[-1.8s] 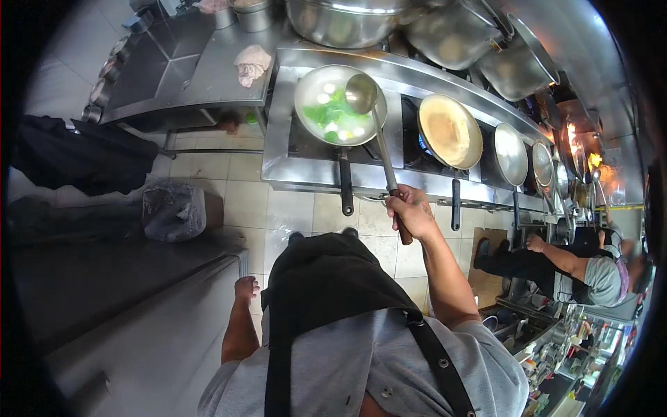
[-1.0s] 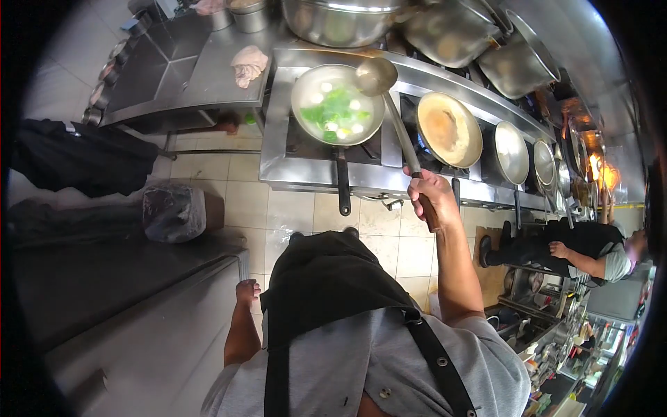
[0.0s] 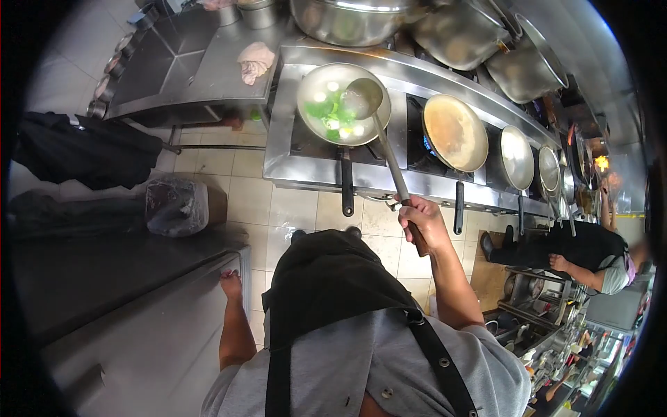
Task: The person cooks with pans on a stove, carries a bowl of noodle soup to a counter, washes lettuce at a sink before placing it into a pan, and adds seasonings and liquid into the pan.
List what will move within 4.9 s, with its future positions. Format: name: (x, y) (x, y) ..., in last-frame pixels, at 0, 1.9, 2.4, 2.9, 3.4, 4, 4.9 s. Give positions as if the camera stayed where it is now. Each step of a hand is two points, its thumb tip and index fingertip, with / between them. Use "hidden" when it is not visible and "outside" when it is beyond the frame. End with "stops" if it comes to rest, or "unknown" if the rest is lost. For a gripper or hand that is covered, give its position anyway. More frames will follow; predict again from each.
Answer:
long metal ladle: (387, 149) (477, 287) (475, 339) (456, 342) (438, 390) (445, 416) (437, 409)
left hand: (235, 268)/(231, 267) (279, 217)/(275, 212) (309, 260)/(304, 257) (430, 355)/(432, 350) (418, 399)/(417, 395) outside outside
right hand: (402, 208)/(398, 205) (397, 362)/(413, 344) (399, 383)/(410, 366) outside outside outside outside

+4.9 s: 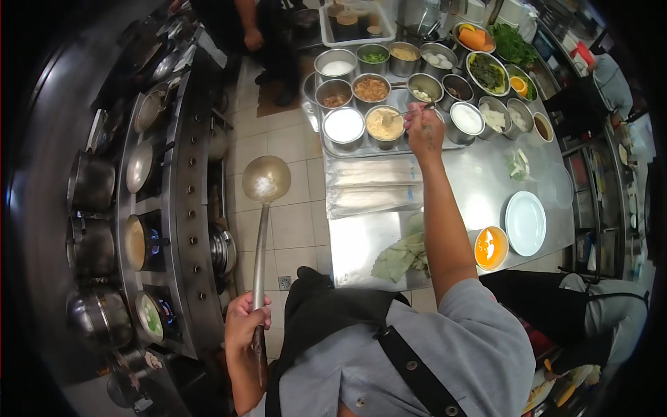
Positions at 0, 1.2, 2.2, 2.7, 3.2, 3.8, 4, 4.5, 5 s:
long metal ladle: (261, 250) (257, 265) (132, 320) (145, 328) (135, 330) (144, 335) (141, 335) (137, 323) (143, 322)
small metal spoon: (401, 114) (461, 98) hidden hidden hidden hidden hidden hidden hidden
left hand: (267, 308)/(267, 300) (266, 321)/(266, 313) (156, 326)/(154, 319) (181, 350)/(184, 349) (173, 335)/(179, 332) (167, 330)/(169, 328) (167, 330)/(169, 331) (166, 332)/(169, 331) (166, 351)/(167, 352)
right hand: (415, 101)/(410, 107) (459, 88)/(456, 95) (157, 338)/(159, 336) (159, 331)/(160, 330) (149, 332)/(151, 332) (153, 333)/(154, 332) (153, 336)/(154, 334) (154, 323)/(152, 319) (166, 323)/(162, 318)

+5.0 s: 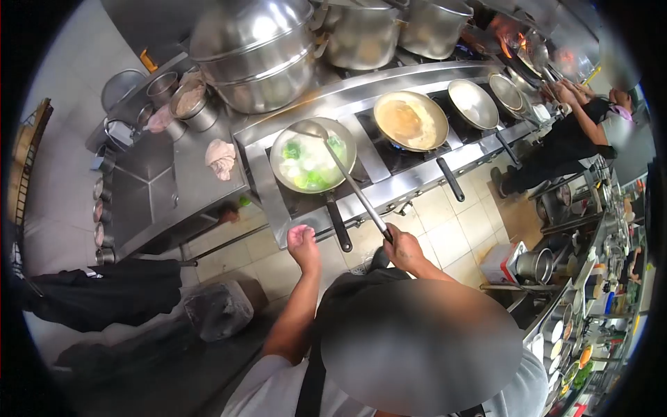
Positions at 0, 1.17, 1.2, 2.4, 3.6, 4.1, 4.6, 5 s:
long metal ladle: (346, 175) (448, 189) (452, 189) (516, 293) (581, 347) (592, 307) (462, 184) (241, 135)
metal cup with white contents: (575, 301) (575, 301) (575, 301) (575, 301) (587, 286) (544, 266) (231, 178) (128, 224)
left hand: (309, 226)/(306, 226) (340, 239)/(351, 239) (341, 236)/(352, 237) (454, 308)/(452, 308) (585, 280)/(584, 279) (535, 256)/(533, 253) (215, 199)/(210, 192) (126, 239)/(125, 242)
right hand: (387, 238)/(387, 225) (435, 276)/(439, 284) (438, 278)/(442, 287) (486, 329)/(484, 332) (557, 365)/(556, 367) (554, 346)/(553, 345) (453, 307)/(453, 298) (299, 219)/(288, 212)

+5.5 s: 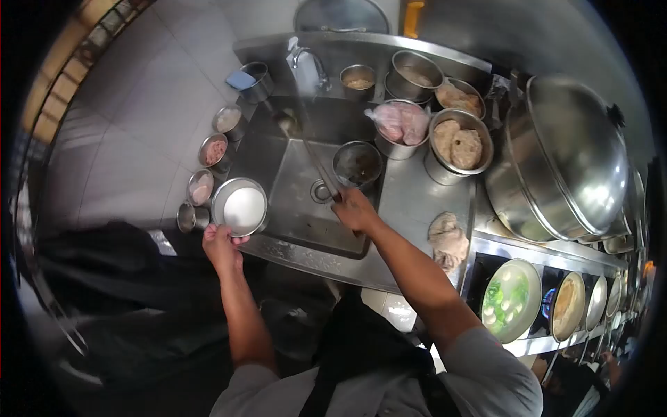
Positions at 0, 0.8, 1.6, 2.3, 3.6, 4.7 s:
long metal ladle: (316, 162) (366, 200) (411, 219) (563, 310) (549, 397) (558, 392)
metal cup with white contents: (240, 206) (300, 121) (310, 123) (392, 221) (414, 243) (415, 246)
left hand: (228, 224)/(222, 225) (296, 130)/(292, 130) (302, 131)/(298, 130) (368, 221)/(366, 218) (413, 241)/(418, 226) (422, 238)/(424, 228)
right hand: (338, 205)/(343, 203) (374, 261)/(379, 265) (418, 338)/(422, 312) (512, 413)/(521, 395) outside/(517, 414) (524, 415)/(527, 409)

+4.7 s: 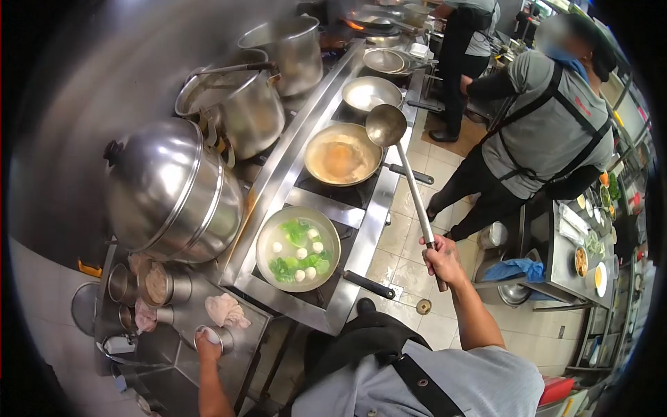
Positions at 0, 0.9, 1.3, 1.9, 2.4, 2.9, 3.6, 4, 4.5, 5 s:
long metal ladle: (414, 190) (414, 194) (414, 188) (386, 188) (389, 190) (390, 182) (390, 185) (390, 187) (374, 184) (367, 188)
right hand: (427, 251)/(422, 243) (429, 258)/(424, 250) (428, 254)/(424, 246) (407, 236)/(407, 233) (411, 235)/(412, 235) (413, 235)/(415, 235) (414, 242)/(414, 241) (415, 241)/(412, 235) (401, 238)/(401, 231) (398, 241)/(396, 234)

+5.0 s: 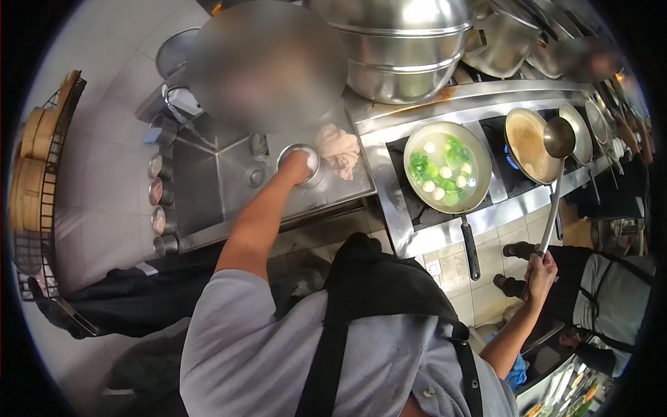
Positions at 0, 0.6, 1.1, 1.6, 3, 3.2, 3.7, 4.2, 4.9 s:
long metal ladle: (555, 195) (566, 204) (565, 205) (572, 211) (566, 197) (557, 195) (531, 168) (536, 165) (569, 182)
left hand: (306, 167)/(307, 158) (306, 168)/(309, 153) (303, 158)/(303, 159) (311, 160)/(317, 155) (296, 153)/(300, 152) (300, 157)/(305, 150) (184, 127)/(185, 126) (206, 106)/(205, 113) (228, 150)/(232, 155)
right hand: (535, 252)/(535, 245) (543, 255)/(543, 251) (545, 254)/(545, 254) (548, 262)/(548, 258) (548, 251)/(546, 249) (543, 246)/(542, 246) (526, 220)/(523, 220) (517, 222)/(516, 222) (533, 229)/(535, 226)

